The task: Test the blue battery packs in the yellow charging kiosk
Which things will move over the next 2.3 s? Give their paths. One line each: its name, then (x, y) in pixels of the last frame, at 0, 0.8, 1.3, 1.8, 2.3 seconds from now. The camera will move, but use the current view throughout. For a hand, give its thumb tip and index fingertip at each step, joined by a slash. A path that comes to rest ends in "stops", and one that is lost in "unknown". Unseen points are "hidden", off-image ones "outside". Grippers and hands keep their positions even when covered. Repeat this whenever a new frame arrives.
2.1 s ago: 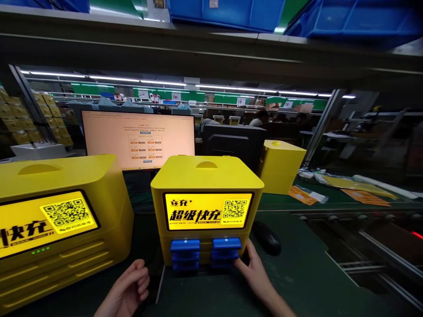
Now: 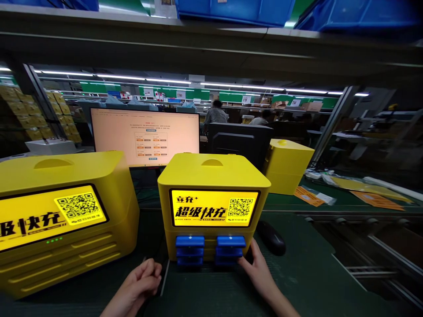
left hand: (160, 278)/(143, 280) (160, 286)/(145, 284) (163, 285)/(147, 285) (164, 273)/(152, 274) (185, 260)/(166, 235)
right hand: (237, 252)/(243, 233) (238, 252)/(243, 231) (238, 252)/(243, 232) (237, 254)/(243, 233) (232, 261)/(244, 235)

